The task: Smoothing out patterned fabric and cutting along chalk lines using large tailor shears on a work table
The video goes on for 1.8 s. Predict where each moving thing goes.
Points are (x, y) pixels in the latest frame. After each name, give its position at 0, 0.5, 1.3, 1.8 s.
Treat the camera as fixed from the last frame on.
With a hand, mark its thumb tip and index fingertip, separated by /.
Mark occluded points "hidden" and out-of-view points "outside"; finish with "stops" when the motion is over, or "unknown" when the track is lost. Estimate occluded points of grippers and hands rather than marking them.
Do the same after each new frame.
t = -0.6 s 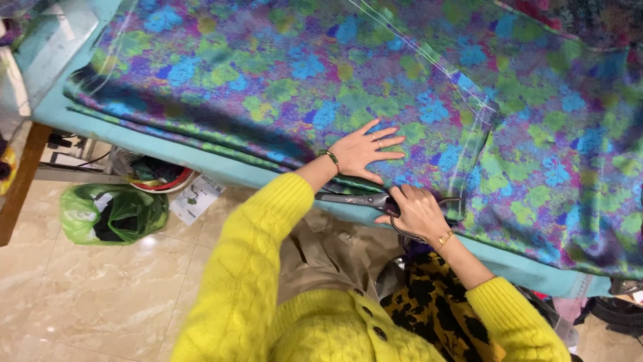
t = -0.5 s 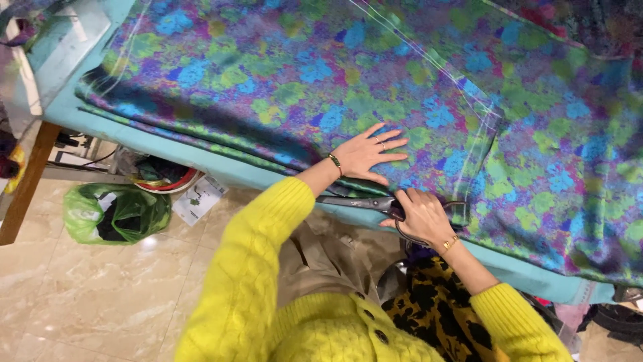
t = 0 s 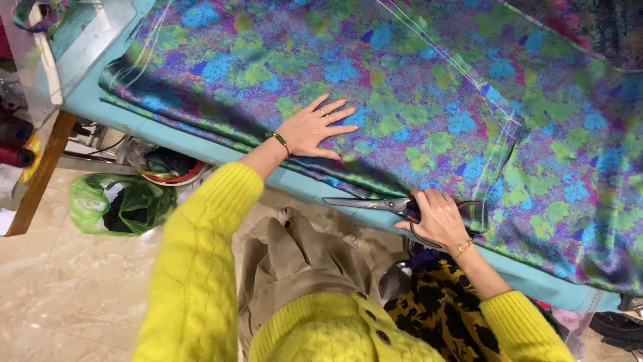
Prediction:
large tailor shears: (398, 206) (392, 201) (386, 201) (392, 205)
right hand: (396, 228)/(414, 194) (390, 222)/(409, 196) (383, 223)/(402, 192) (390, 227)/(408, 194)

